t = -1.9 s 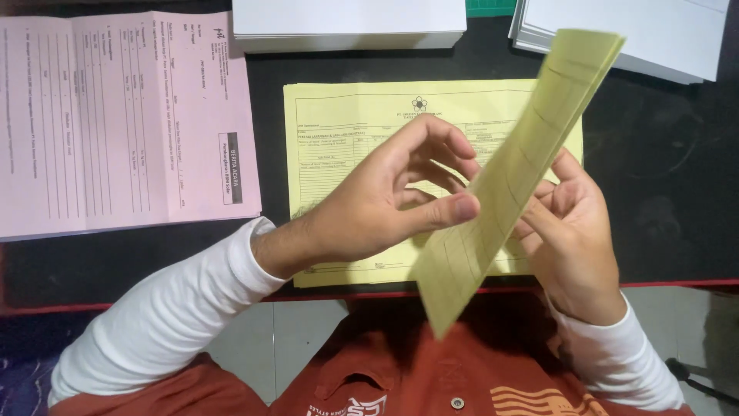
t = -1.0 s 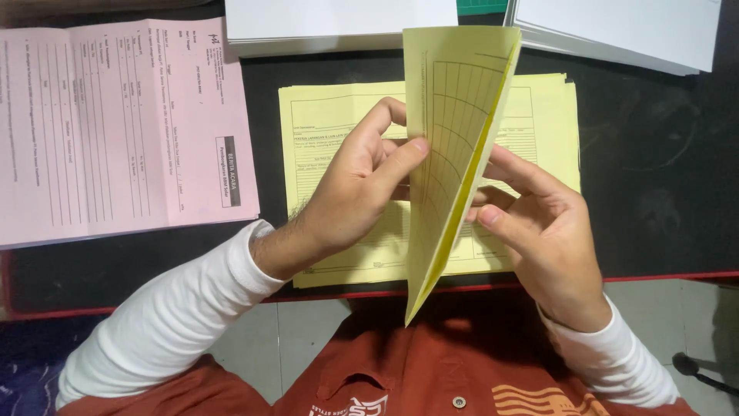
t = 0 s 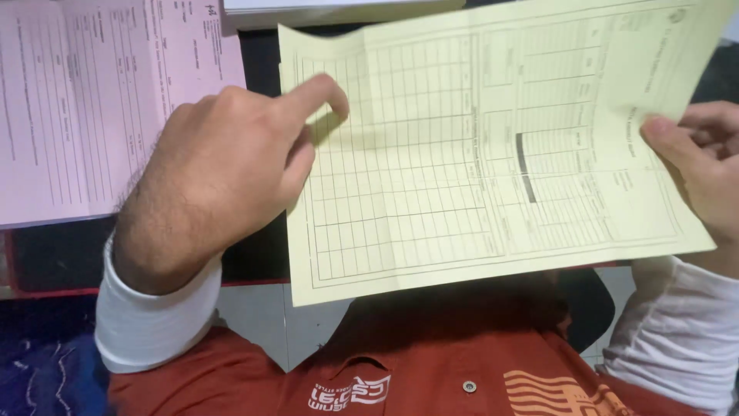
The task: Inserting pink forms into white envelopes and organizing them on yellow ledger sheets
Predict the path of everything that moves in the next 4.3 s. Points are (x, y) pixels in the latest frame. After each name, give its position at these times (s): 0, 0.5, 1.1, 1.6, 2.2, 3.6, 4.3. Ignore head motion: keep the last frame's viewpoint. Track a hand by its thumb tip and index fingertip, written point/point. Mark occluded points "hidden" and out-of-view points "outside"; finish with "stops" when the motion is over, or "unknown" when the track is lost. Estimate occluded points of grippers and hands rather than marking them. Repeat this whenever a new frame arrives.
yellow printed form: (491, 148) (450, 157) (446, 149) (434, 159) stops
left hand: (295, 135)/(328, 103) (379, 155)/(355, 85) (436, 234)/(464, 144) (431, 235)/(460, 145) (430, 239)/(451, 155) (374, 280)/(410, 126) (375, 278)/(399, 112)
right hand: (646, 120)/(662, 123) (574, 138)/(596, 135) (479, 200)/(485, 131) (460, 206)/(471, 139) (456, 193)/(439, 110) (409, 202)/(398, 111) (536, 127)/(563, 57)

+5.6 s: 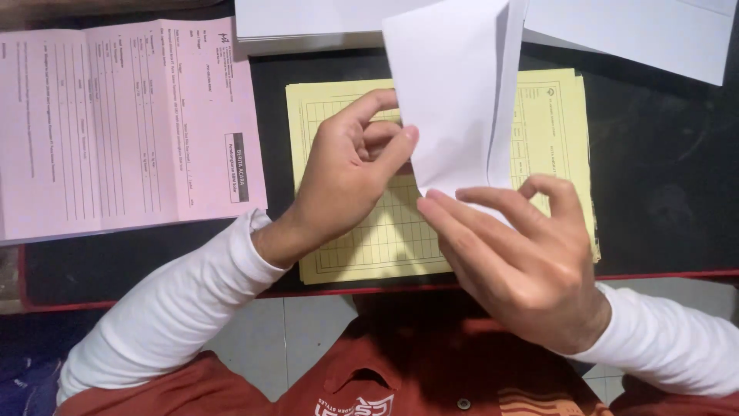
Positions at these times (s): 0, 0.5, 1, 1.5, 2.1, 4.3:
white envelope: (456, 98) (482, 115) (487, 115) (485, 132) (462, 126) (351, 1)
pink grid form: hidden hidden hidden hidden (546, 145) (530, 163)
left hand: (418, 133)/(425, 100) (419, 135)/(416, 93) (410, 115)/(407, 85) (419, 135)/(429, 106) (409, 120)/(424, 94) (288, 47)/outside
right hand: (440, 211)/(428, 197) (510, 140)/(558, 71) (513, 146)/(547, 113) (505, 166)/(513, 150) (571, 155)/(579, 177) (479, 60)/(494, 11)

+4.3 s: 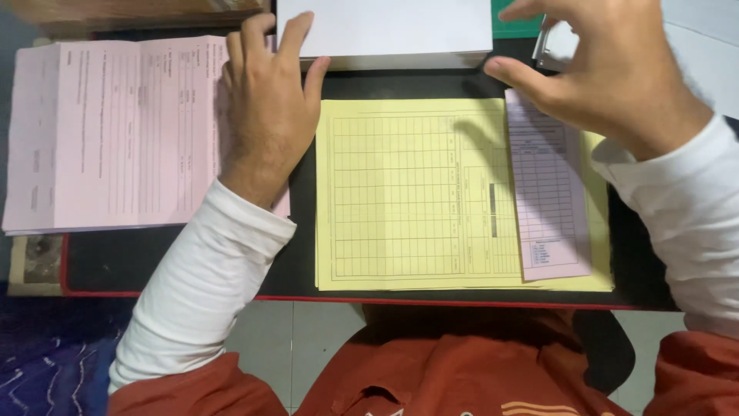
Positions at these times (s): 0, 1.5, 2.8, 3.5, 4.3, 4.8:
pink grid form: (548, 185) (517, 112) (413, 72) (92, 169) (134, 167) (136, 159)
left hand: (324, 63)/(305, 17) (459, 177)/(484, 131) (314, 64)/(295, 77) outside outside outside
right hand: (504, 84)/(521, 40) (612, 3)/(641, 7) (507, 42)/(473, 35) (215, 150)/(208, 104) (226, 207)/(189, 150) (212, 177)/(190, 124)

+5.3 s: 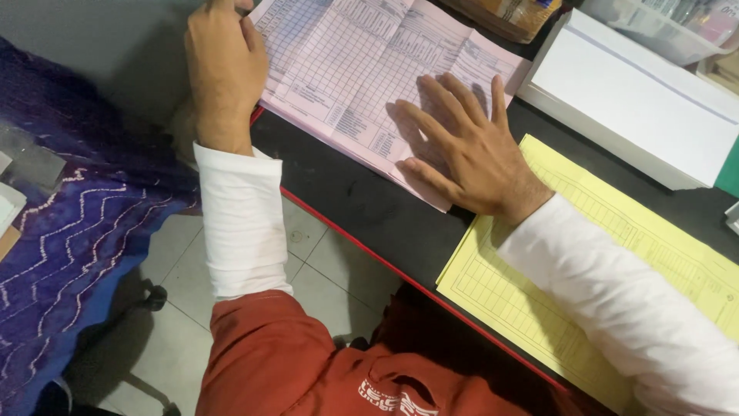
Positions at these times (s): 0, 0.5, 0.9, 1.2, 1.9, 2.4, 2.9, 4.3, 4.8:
pink grid form: (375, 83) (372, 86) (374, 87) (371, 82) (372, 85) (359, 59) (340, 52) (364, 85) (361, 71)
left hand: (243, 22)/(251, 10) (361, 82)/(381, 30) (356, 76)/(369, 46) (357, 80)/(362, 31) (362, 110)/(313, 46) (361, 88)/(340, 1) (318, 63)/(336, 19) (402, 212)/(399, 157) (380, 173)/(362, 132)
right hand: (408, 166)/(397, 106) (409, 169)/(398, 115) (409, 170)/(403, 119) (402, 169)/(407, 114) (380, 168)/(448, 66) (643, 199)/(680, 149) outside (439, 72)/(452, 46) (383, 101)/(373, 61)

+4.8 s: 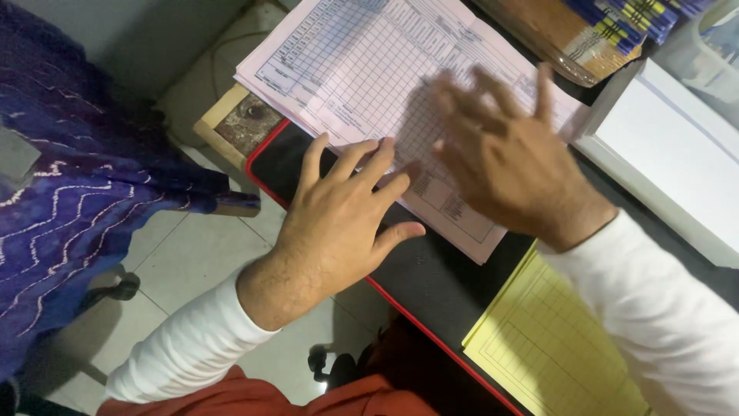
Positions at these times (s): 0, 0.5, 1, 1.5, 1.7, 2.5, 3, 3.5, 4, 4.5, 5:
pink grid form: (404, 98) (408, 106) (411, 101) (416, 106) (418, 105) (427, 103) stops
left hand: (424, 227)/(406, 176) (392, 185)/(400, 151) (382, 171)/(356, 126) (383, 169)/(357, 105) (388, 170)/(361, 105) (437, 166)/(416, 102) outside outside outside outside outside
right hand: (440, 149)/(431, 99) (435, 98)/(429, 70) (375, 97)/(360, 58) (367, 48)/(372, 8) (383, 56)/outside outside outside outside outside outside outside

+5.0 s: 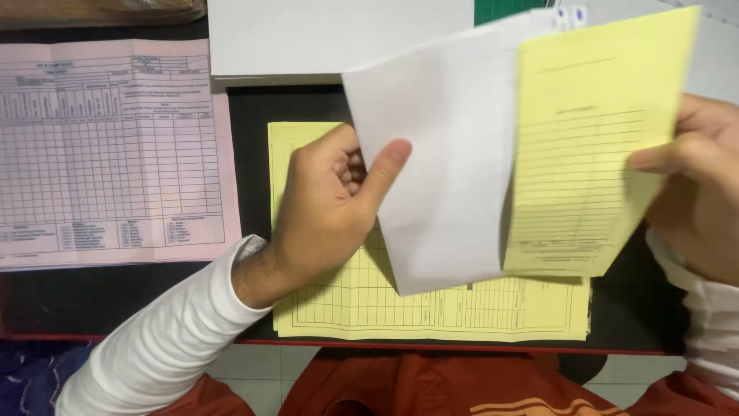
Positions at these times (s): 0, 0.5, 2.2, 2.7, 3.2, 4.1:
white envelope: (445, 162) (335, 68) (319, 52) (324, 52) (332, 50) (320, 69)
folded yellow form: (589, 144) (514, 203) (514, 203) (514, 203) (514, 203) (540, 174)
left hand: (402, 149)/(398, 156) (277, 70)/(251, 22) (336, 102)/(344, 40) (328, 87)/(279, 0) (321, 82)/outside (404, 172)/(407, 141)
right hand: (645, 166)/(645, 159) (563, 92)/outside (399, 75)/(397, 2) (404, 88)/(387, 11) (433, 84)/outside (581, 178)/(616, 119)

